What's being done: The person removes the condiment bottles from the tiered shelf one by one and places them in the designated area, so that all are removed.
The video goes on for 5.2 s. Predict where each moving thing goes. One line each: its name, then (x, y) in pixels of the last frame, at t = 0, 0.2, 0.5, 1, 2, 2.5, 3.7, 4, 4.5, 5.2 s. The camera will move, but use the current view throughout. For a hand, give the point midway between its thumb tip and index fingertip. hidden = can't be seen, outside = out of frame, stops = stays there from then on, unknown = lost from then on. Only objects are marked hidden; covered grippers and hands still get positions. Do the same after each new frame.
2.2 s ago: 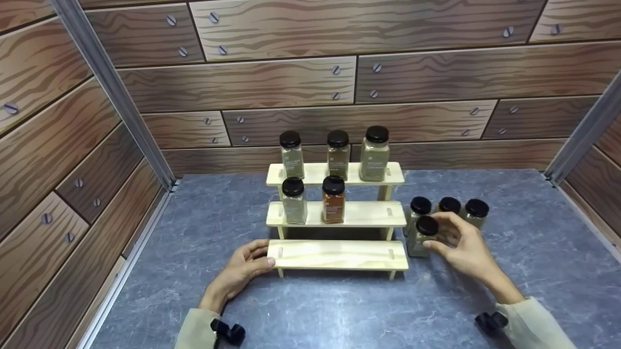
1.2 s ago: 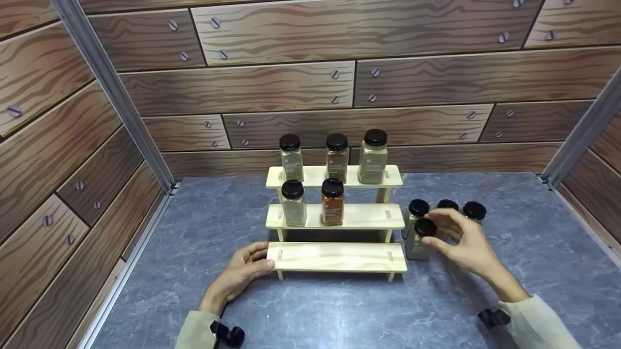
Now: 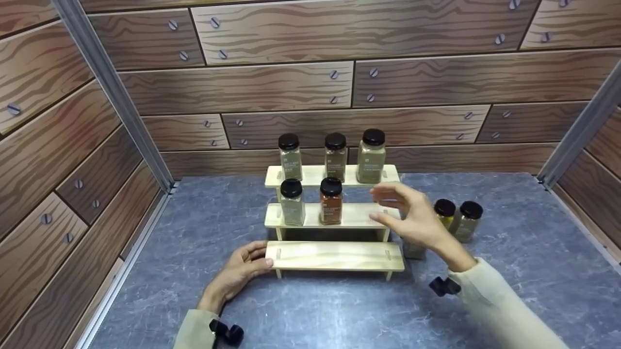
red spice jar with black lid: (331, 202) (331, 202) (331, 202) (331, 202) (339, 205) (355, 206) (408, 202) (420, 202) (433, 204) (447, 208)
right hand: (379, 207) (368, 205) (354, 203) (340, 198) (346, 205) (361, 204) (412, 200) (423, 199) (438, 201) (452, 206)

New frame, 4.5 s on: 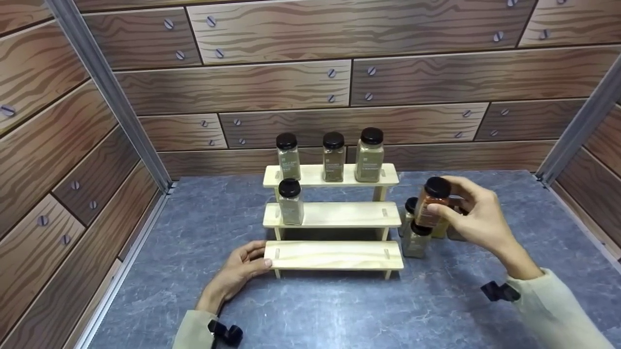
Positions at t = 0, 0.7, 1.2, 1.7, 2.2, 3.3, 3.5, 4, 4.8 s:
red spice jar with black lid: (432, 203) (446, 206) (455, 211) (451, 223) (450, 231) (445, 238) stops
right hand: (437, 200) (451, 205) (460, 210) (457, 221) (455, 228) (451, 236) (451, 236) (451, 236) (452, 225)

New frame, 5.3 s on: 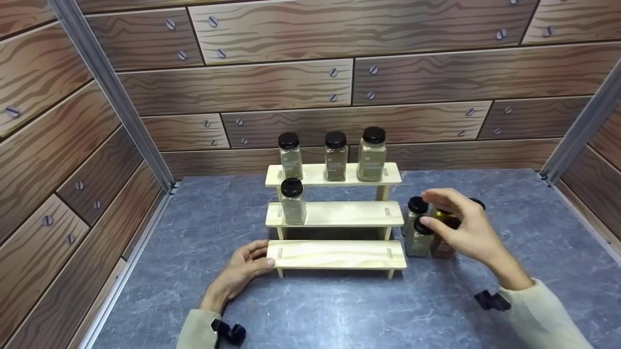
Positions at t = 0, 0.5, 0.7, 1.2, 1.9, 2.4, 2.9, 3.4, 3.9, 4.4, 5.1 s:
pale gray spice jar with black lid: (293, 202) (293, 202) (293, 202) (293, 202) (293, 202) (292, 202) (292, 202) (308, 204) (321, 208) (339, 208) (373, 200)
right hand: (428, 211) (391, 210) (375, 210) (342, 211) (314, 206) (300, 201) (299, 200) (313, 203) (327, 205) (344, 205) (378, 197)

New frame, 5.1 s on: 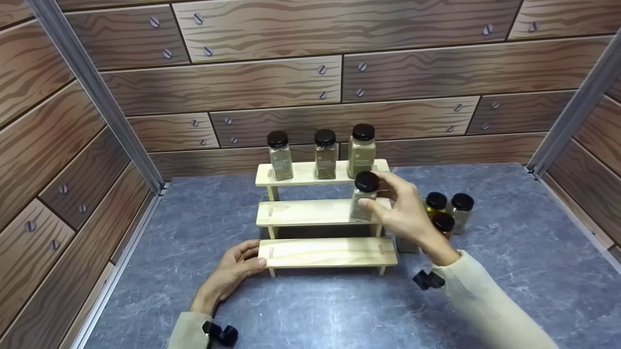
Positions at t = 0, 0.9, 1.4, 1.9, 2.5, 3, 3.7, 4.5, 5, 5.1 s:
pale gray spice jar with black lid: (364, 197) (400, 190) (425, 188) (444, 188) (466, 195) (474, 202) (474, 217) (466, 233) stops
right hand: (369, 194) (406, 188) (429, 186) (449, 186) (471, 191) (480, 199) (481, 215) (472, 230) stops

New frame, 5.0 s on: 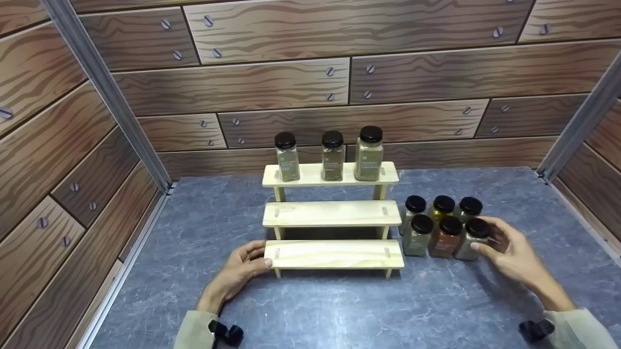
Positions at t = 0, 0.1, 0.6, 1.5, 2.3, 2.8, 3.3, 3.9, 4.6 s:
right hand: (477, 237) (477, 237) (477, 237) (468, 205) (417, 174) (395, 159) (377, 150) (371, 153) (377, 156)

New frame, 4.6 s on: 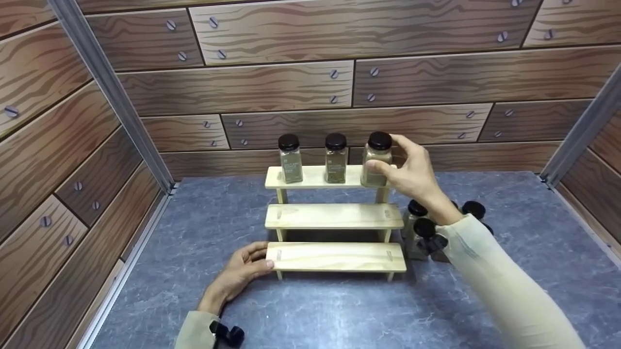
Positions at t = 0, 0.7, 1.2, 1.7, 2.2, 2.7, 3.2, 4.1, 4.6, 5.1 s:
large beige spice jar with black lid: (376, 160) (390, 170) (403, 184) (417, 201) (428, 218) (434, 234) (436, 248) (428, 261) stops
right hand: (380, 159) (393, 169) (406, 183) (421, 199) (432, 216) (439, 232) (440, 244) (433, 258) stops

